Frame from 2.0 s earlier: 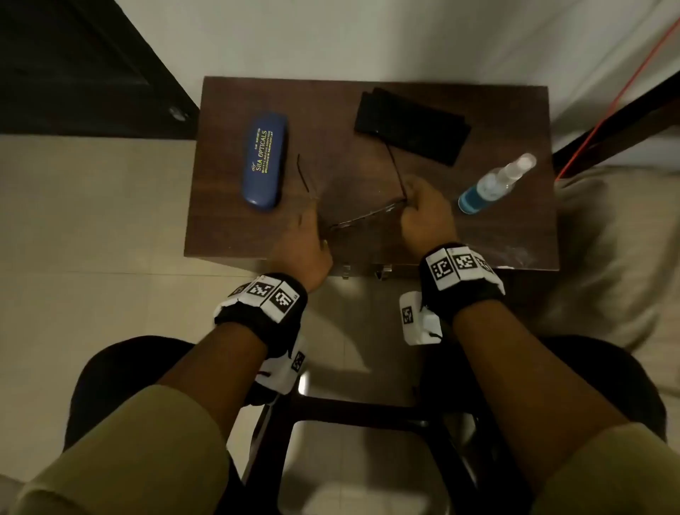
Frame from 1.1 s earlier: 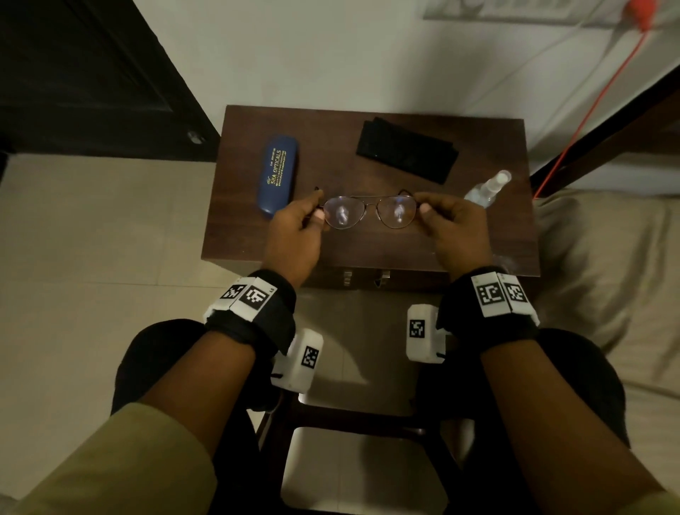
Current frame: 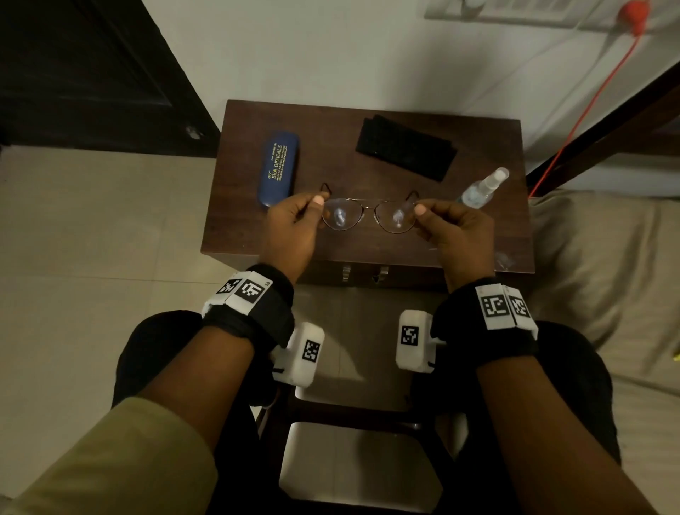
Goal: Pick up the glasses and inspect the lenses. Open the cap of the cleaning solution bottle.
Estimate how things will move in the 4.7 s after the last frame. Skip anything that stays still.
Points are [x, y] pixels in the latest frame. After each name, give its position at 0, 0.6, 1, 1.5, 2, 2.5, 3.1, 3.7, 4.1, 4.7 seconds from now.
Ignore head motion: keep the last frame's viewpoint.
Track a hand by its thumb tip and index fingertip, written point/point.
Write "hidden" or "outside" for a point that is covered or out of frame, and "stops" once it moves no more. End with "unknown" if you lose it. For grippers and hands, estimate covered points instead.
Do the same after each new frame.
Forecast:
thin metal-framed eyeglasses: [369, 211] [371, 205] [367, 203] [365, 225] [357, 224] [345, 215] [350, 211] [357, 206] stops
clear spray bottle of blue solution: [480, 191] [480, 191] [480, 191] [480, 191] [480, 191] [480, 191] [480, 191] [480, 191] [473, 191] [436, 201]
small clear plastic cap: [499, 175] [499, 175] [499, 175] [499, 175] [499, 175] [499, 175] [499, 175] [499, 175] [497, 172] [488, 185]
left hand: [317, 198]/[329, 193] [321, 213]/[320, 202] [315, 208]/[311, 197] [310, 202]/[306, 188] [314, 207]/[313, 202] [312, 211]/[309, 200] [315, 207]/[313, 189] [393, 212]/[399, 194] [429, 209]/[431, 186] [414, 223]/[411, 202]
right hand: [419, 208]/[415, 204] [420, 211]/[425, 198] [420, 205]/[425, 192] [431, 201]/[434, 187] [400, 211]/[407, 196] [376, 210]/[381, 199] [388, 207]/[402, 193] [472, 213]/[502, 196] [453, 194]/[470, 184] [445, 189]/[439, 193]

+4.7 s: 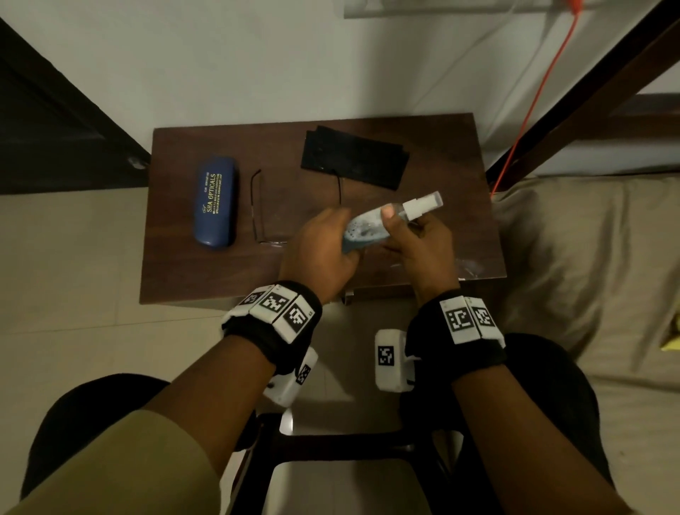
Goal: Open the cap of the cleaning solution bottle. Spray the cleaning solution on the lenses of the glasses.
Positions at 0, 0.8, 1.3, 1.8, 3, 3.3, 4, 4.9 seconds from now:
thin metal-framed eyeglasses: [283, 241] [283, 241] [283, 241] [283, 241] [283, 241] [291, 241] [287, 227] [268, 212]
clear spray bottle of blue solution: [377, 225] [346, 242] [375, 232] [384, 223] [383, 226] [379, 226] [385, 216] [343, 236]
small clear plastic cap: [430, 202] [408, 219] [424, 212] [426, 213] hidden hidden hidden [394, 220]
left hand: [363, 247]/[357, 224] [337, 268]/[326, 241] [381, 259]/[370, 233] [393, 243]/[381, 216] [304, 252]/[305, 233] [287, 245]/[284, 234] [289, 232]/[288, 238] [280, 213]/[281, 232]
right hand: [388, 208]/[385, 211] [404, 219]/[402, 205] [412, 210]/[417, 201] [417, 218]/[425, 205] [374, 224]/[393, 197] [380, 222]/[397, 193] [384, 214]/[413, 168] [331, 245]/[342, 184]

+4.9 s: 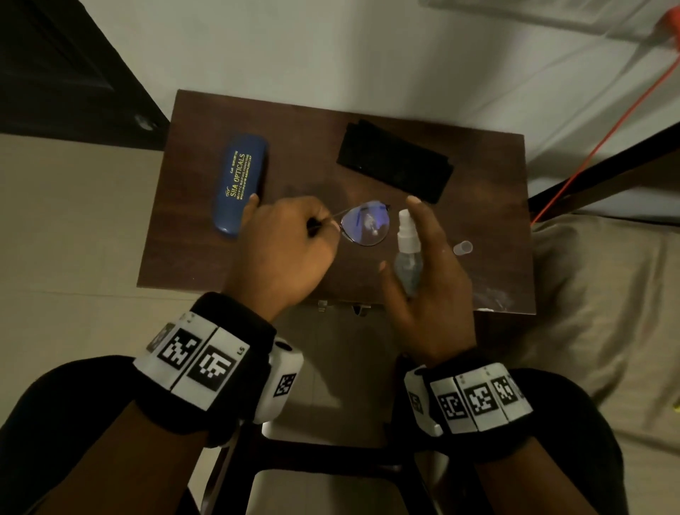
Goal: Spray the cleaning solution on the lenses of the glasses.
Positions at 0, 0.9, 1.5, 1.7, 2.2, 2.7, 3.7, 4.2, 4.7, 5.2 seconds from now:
thin metal-framed eyeglasses: [340, 224] [341, 234] [344, 226] [339, 209] [327, 218] [334, 218] [332, 213] [345, 190] [332, 208] [338, 227]
clear spray bottle of blue solution: [408, 260] [396, 272] [401, 271] [398, 273] [385, 282] [387, 285] [402, 277] [416, 274] [399, 275] [397, 279]
left hand: [333, 219]/[335, 242] [342, 229]/[343, 249] [338, 226]/[349, 236] [331, 210]/[338, 205] [338, 230]/[342, 226] [341, 233]/[345, 226] [326, 217]/[339, 214] [341, 196]/[342, 201] [315, 209]/[314, 228] [329, 228]/[324, 246]
right hand: [381, 262]/[410, 198] [375, 277]/[391, 217] [368, 281]/[409, 215] [365, 280]/[404, 213] [362, 291]/[368, 235] [365, 290]/[370, 241] [375, 287]/[406, 233] [388, 277]/[423, 223] [376, 279]/[393, 214] [375, 284]/[386, 233]

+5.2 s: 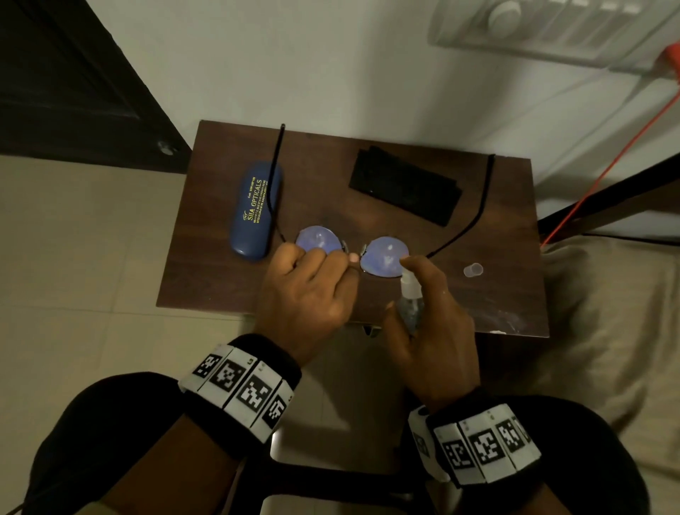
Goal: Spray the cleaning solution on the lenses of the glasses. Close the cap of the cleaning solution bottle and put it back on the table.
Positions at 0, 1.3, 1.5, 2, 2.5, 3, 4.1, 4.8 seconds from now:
thin metal-framed eyeglasses: [353, 253] [349, 304] [349, 305] [350, 298] [355, 246] [355, 236] [328, 237] [328, 237]
clear spray bottle of blue solution: [410, 303] [395, 307] [397, 307] [392, 311] [420, 281] [436, 249] [439, 248] [442, 245]
left hand: [343, 252]/[338, 269] [339, 308]/[337, 288] [336, 310]/[337, 289] [338, 303]/[338, 285] [337, 257]/[339, 256] [341, 251]/[342, 239] [402, 252]/[402, 228] [452, 260]/[440, 237]
right hand: [388, 307]/[398, 258] [376, 316]/[375, 263] [372, 313]/[377, 269] [372, 321]/[376, 265] [398, 289]/[425, 248] [420, 254]/[462, 207] [462, 271]/[495, 236] [465, 269]/[473, 267]

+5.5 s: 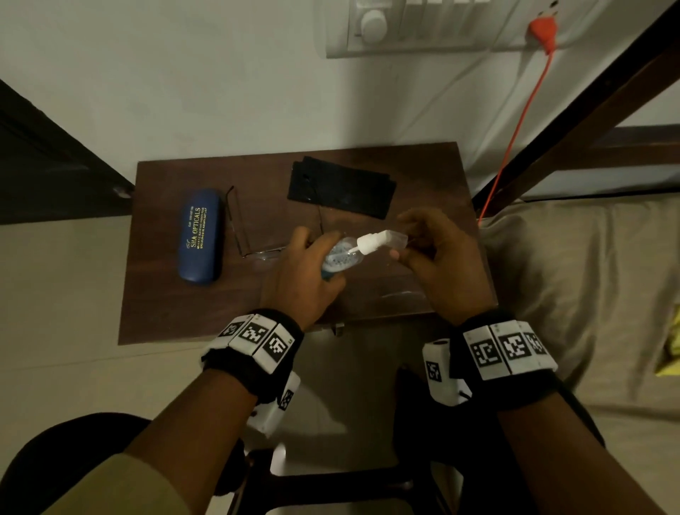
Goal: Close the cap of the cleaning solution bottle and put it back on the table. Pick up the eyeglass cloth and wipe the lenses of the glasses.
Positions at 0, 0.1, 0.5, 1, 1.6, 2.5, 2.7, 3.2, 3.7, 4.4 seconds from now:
thin metal-framed eyeglasses: [275, 250] [275, 250] [275, 250] [275, 250] [275, 250] [275, 250] [275, 250] [275, 250] [275, 250] [295, 245]
clear spray bottle of blue solution: [345, 254] [344, 254] [353, 258] [376, 245] [433, 230] stops
small clear plastic cap: [396, 240] [397, 242] [393, 250] [407, 217] [448, 215] [449, 209] stops
black eyeglass cleaning cloth: [342, 188] [342, 188] [342, 188] [342, 188] [342, 188] [342, 188] [342, 188] [333, 184] [336, 201] [355, 228]
left hand: [343, 276]/[339, 234] [342, 275]/[339, 234] [347, 275]/[345, 237] [384, 262]/[376, 234] [416, 241]/[414, 228] [304, 240]/[305, 244] [286, 210]/[283, 210] [290, 208]/[293, 204] [289, 212]/[297, 202] [287, 240]/[265, 246]
right hand: [391, 249]/[396, 220] [393, 253]/[394, 230] [387, 256]/[385, 239] [388, 249]/[395, 228] [423, 236]/[433, 223] [345, 232]/[348, 244] [355, 205]/[354, 209] [356, 183]/[353, 169] [339, 188]/[354, 195] [359, 206]/[360, 201]

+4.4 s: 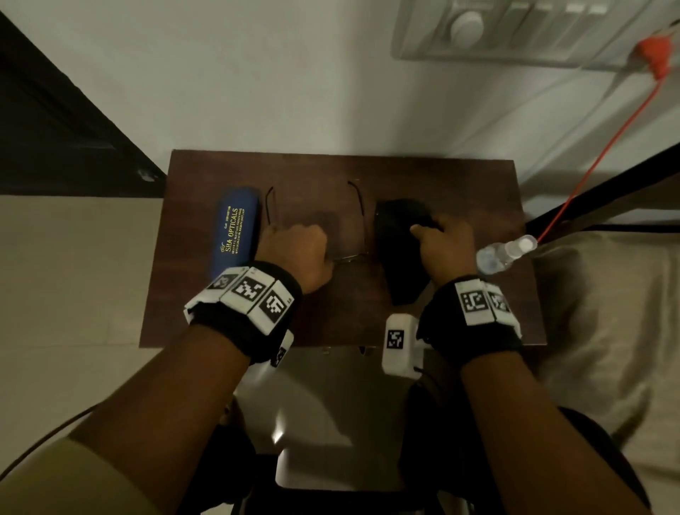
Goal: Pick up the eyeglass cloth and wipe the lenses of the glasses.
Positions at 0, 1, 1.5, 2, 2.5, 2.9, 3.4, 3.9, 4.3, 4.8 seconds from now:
thin metal-framed eyeglasses: [334, 258] [359, 303] [348, 366] [342, 380] [348, 387] [343, 383] [337, 394] [342, 390] [336, 380] [344, 390]
black eyeglass cleaning cloth: [404, 247] [416, 276] [340, 324] [334, 334] [334, 332] [332, 340] [334, 346] [350, 336] [355, 340] [353, 333]
left hand: [331, 255]/[310, 261] [349, 294]/[363, 310] [327, 344]/[329, 358] [327, 348]/[338, 352] [326, 361]/[340, 373] [314, 363]/[331, 367] [319, 363]/[340, 377] [325, 363]/[324, 395] [324, 360]/[324, 389] [336, 361]/[340, 393]
right hand: [413, 226]/[411, 219] [429, 279]/[417, 277] [368, 313]/[372, 310] [343, 332]/[384, 273] [335, 332]/[365, 288] [325, 348]/[366, 282] [332, 355]/[365, 280] [356, 338]/[383, 280] [367, 335]/[383, 273] [351, 331]/[390, 275]

